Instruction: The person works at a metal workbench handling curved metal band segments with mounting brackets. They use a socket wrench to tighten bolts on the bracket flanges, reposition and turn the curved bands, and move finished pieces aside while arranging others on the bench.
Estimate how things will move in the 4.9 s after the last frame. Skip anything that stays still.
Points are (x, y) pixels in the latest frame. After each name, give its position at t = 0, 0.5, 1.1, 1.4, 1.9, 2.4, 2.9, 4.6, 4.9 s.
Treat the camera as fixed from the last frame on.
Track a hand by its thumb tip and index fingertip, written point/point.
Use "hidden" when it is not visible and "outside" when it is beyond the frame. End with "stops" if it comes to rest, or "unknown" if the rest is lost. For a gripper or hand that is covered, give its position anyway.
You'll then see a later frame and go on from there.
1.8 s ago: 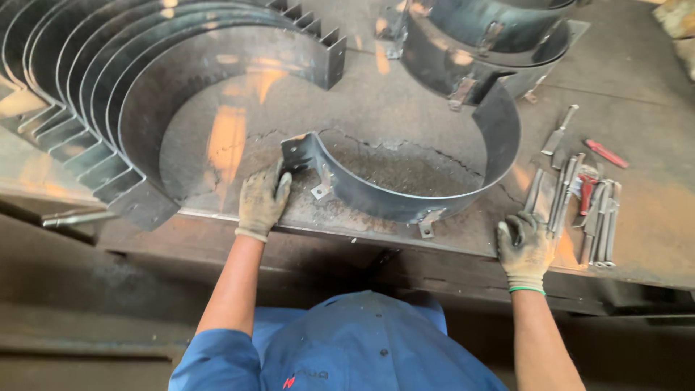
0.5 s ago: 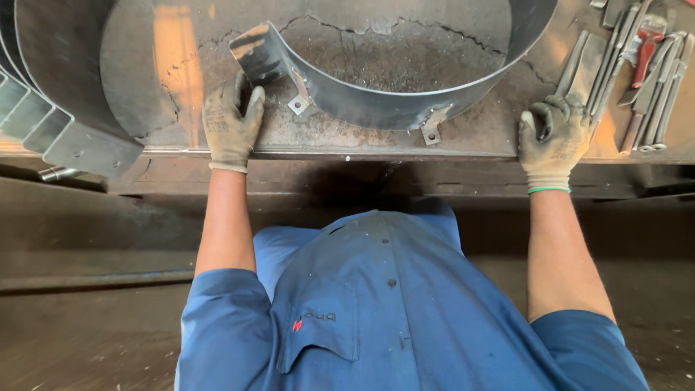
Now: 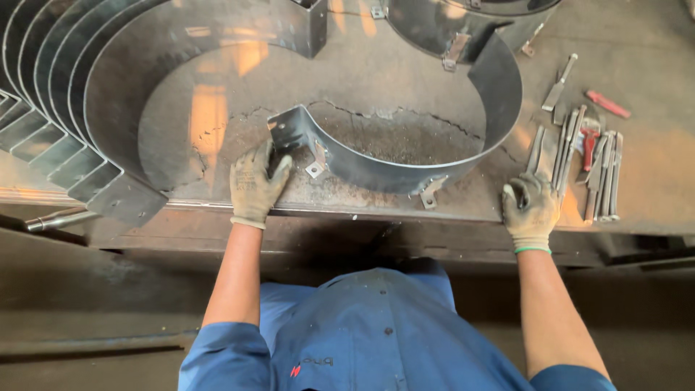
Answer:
curved steel band with mounting brackets: (430, 177) (430, 177) (451, 183) (472, 178) (477, 174) (477, 174) (480, 174) hidden (507, 175)
steel chisel: hidden hidden hidden hidden hidden hidden (592, 175) (419, 190) (410, 178)
left hand: (289, 162)/(269, 140) (290, 160)/(269, 139) (302, 151)/(293, 146) (326, 158)/(320, 145) stops
right hand: (506, 190)/(512, 181) (505, 188)/(512, 181) (511, 192)/(513, 184) (514, 196)/(514, 189) (517, 195)/(540, 165) (521, 191)/(533, 167) (579, 181)/(577, 176) (431, 193)/(439, 185) (400, 174)/(408, 163)

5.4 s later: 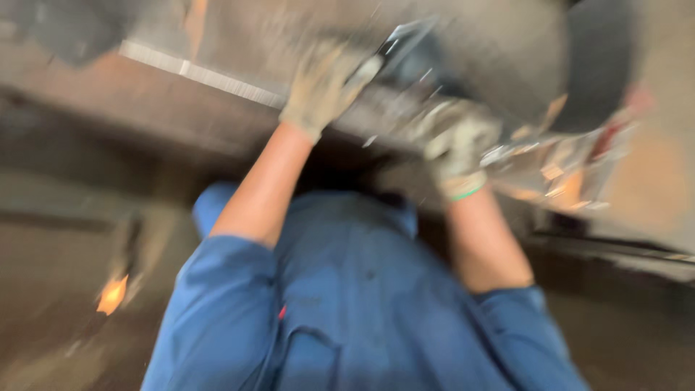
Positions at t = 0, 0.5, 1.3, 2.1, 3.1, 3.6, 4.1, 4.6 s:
curved steel band with mounting brackets: (519, 136) (550, 133) (555, 129) (517, 137) (528, 139) (520, 138) (523, 137) (529, 137)
steel chisel: (462, 147) (462, 97) (478, 106) (448, 110) (456, 125) (427, 130) (438, 132) (464, 116)
left hand: (368, 73)/(371, 59) (364, 76)/(369, 55) (358, 76)/(360, 67) (356, 73)/(358, 64) (371, 65)/(362, 57) stops
right hand: (468, 142)/(444, 156) (480, 128)/(477, 127) (469, 128)/(468, 123) (426, 102)/(434, 123) (427, 148)/(430, 146) (410, 157)/(412, 149) (414, 155)/(425, 150) (429, 145)/(429, 139)

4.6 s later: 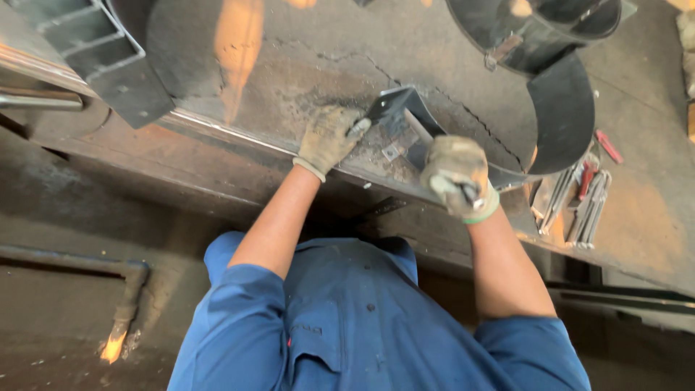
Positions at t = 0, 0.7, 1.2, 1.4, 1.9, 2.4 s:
curved steel band with mounting brackets: (510, 179) (510, 176) (525, 171) (503, 172) (500, 175) (511, 176)
steel chisel: (445, 160) (437, 166) (447, 151) (425, 165) (432, 174) (443, 144)
left hand: (366, 123)/(359, 117) (368, 124)/(362, 115) (369, 125)/(366, 116) (368, 123)/(365, 117) (368, 132)/(368, 131) (376, 129)/(365, 121)
right hand: (418, 184)/(419, 179) (422, 185)/(416, 181) (435, 174)/(428, 164) (419, 178)/(413, 174) (428, 186)/(423, 184) (428, 137)/(431, 160)

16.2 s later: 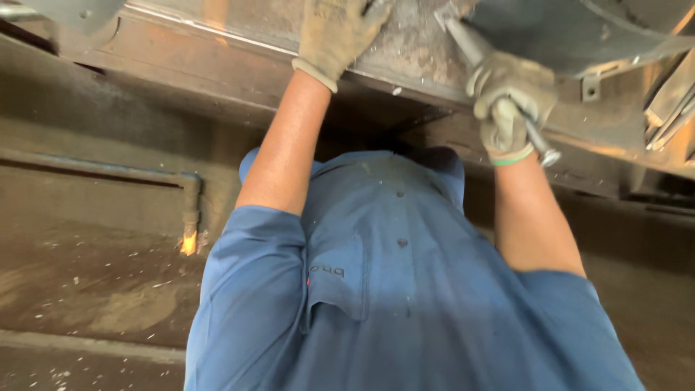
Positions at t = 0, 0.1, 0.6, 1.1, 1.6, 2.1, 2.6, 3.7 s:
curved steel band with mounting brackets: (603, 46) (607, 41) (618, 48) (607, 52) (628, 55) (617, 55) outside outside
steel chisel: (500, 87) (504, 86) (498, 83) (485, 41) (523, 45) (512, 20) outside outside
left hand: (365, 14)/(382, 3) (371, 11)/outside outside (401, 1)/outside (392, 8)/outside (394, 9)/outside (401, 3)/(394, 6) outside
right hand: (496, 97)/(482, 109) (503, 90)/(490, 106) (501, 90)/(483, 99) (492, 39)/(483, 54) (517, 36)/(504, 56) (503, 41)/(489, 43) (524, 15)/(518, 29) outside

